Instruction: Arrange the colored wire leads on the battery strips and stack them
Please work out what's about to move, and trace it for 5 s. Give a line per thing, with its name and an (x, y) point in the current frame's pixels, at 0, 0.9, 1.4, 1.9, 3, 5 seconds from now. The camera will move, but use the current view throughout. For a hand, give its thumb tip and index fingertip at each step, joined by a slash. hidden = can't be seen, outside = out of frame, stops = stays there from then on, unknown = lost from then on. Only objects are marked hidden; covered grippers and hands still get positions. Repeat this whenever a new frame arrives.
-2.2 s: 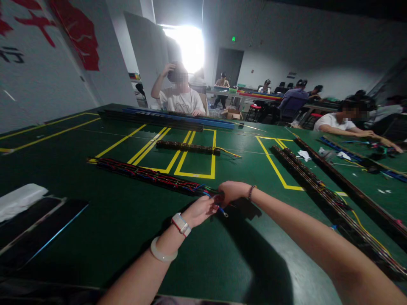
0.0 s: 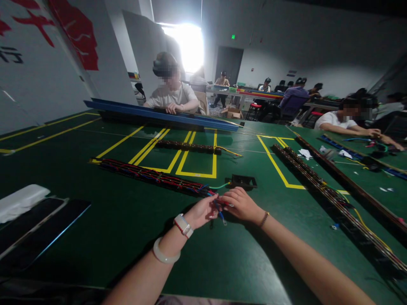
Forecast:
black battery strip with red wiring and end cap: (155, 178) (155, 178) (156, 177) (153, 177) (190, 156) (192, 156)
left hand: (218, 196)/(220, 202) (223, 203)/(222, 210) (216, 204)/(214, 216) (160, 175)/(172, 176) (201, 186)/(208, 191) (214, 192)/(217, 197)
right hand: (226, 208)/(219, 200) (221, 188)/(219, 190) (227, 198)/(224, 200) (192, 196)/(188, 183) (228, 157)/(231, 147) unknown

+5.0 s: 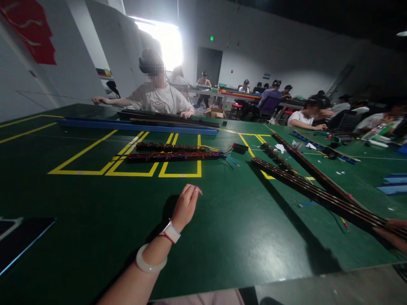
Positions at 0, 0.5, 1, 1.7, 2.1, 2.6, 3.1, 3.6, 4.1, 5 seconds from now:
long black battery strip with red and blue leads: hidden (270, 206) (154, 188) (126, 185) (137, 184) (143, 181) (146, 181) (145, 181) (146, 181) (148, 183)
left hand: (198, 190)/(202, 195) (229, 240)/(234, 238) (209, 276)/(211, 282) (198, 212)/(198, 221) (217, 195)/(224, 201) (214, 190)/(215, 193) (213, 191)/(217, 196) (213, 191)/(218, 200) (215, 192)/(218, 200) (212, 189)/(220, 200)

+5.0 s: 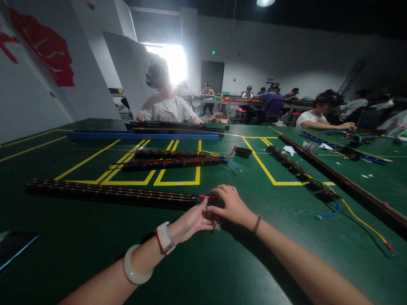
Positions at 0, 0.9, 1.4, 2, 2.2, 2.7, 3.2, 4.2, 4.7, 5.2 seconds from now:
left hand: (208, 198)/(218, 212) (212, 203)/(217, 206) (209, 201)/(212, 207) (208, 199)/(216, 213) (209, 201)/(213, 216) (211, 203)/(216, 209) (210, 204)/(211, 217) (211, 200)/(217, 201) (211, 199)/(215, 205) (210, 200)/(213, 206)
right hand: (209, 210)/(211, 195) (212, 208)/(210, 209) (212, 218)/(210, 210) (216, 200)/(223, 204) (217, 194)/(224, 196) (220, 197)/(222, 195) (208, 221)/(208, 201) (220, 202)/(218, 201) (216, 213)/(213, 212) (214, 213)/(220, 211)

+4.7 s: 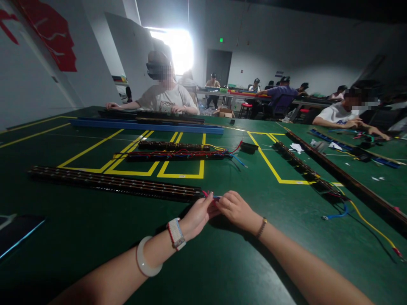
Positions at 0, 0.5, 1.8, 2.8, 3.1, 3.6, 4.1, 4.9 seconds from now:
right hand: (221, 208)/(217, 207) (218, 208)/(224, 206) (222, 192)/(230, 198) (217, 220)/(216, 191) (219, 209)/(219, 191) (222, 201)/(217, 201) (218, 213)/(220, 207) (221, 185)/(227, 189)

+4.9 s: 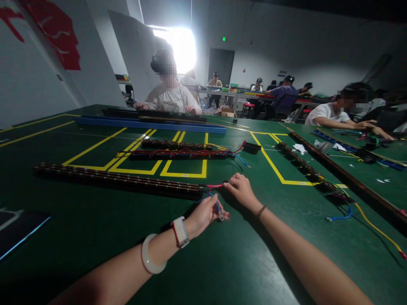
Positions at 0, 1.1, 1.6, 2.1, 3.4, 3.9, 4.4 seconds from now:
left hand: (219, 194)/(221, 205) (214, 185)/(224, 205) (217, 190)/(224, 196) (219, 195)/(222, 200) (218, 194)/(224, 202) (219, 193)/(225, 209) (245, 244)/(237, 252)
right hand: (224, 184)/(229, 189) (221, 202)/(224, 191) (225, 200)/(221, 202) (222, 214)/(222, 204) (227, 189)/(232, 189) (227, 188)/(232, 188) (206, 193)/(209, 182)

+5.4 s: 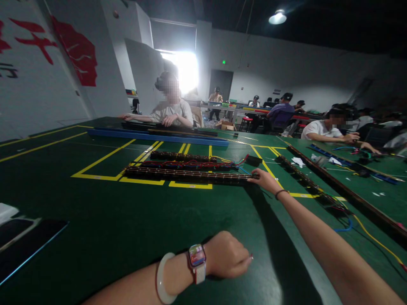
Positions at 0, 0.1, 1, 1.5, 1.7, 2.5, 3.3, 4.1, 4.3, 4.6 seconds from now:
short black battery strip with long yellow lead: (309, 184) (309, 184) (309, 181) (310, 182) (318, 172) (177, 201) (173, 200) (176, 203) (171, 204) (166, 207)
left hand: (250, 262)/(239, 266) (250, 261)/(239, 265) (248, 259)/(238, 261) (249, 259)/(238, 262) (249, 260)/(238, 262) outside/(237, 293) (240, 226)/(239, 245) (232, 211)/(237, 216) (229, 211)/(233, 213) (228, 211)/(231, 212)
right hand: (248, 180)/(251, 174) (246, 179)/(249, 173) (314, 192)/(327, 196) (319, 190)/(329, 191) (327, 185)/(339, 186) (196, 208)/(203, 200) (229, 221)/(232, 210) (238, 212)/(235, 215) (233, 216)/(229, 217) (229, 205)/(228, 205)

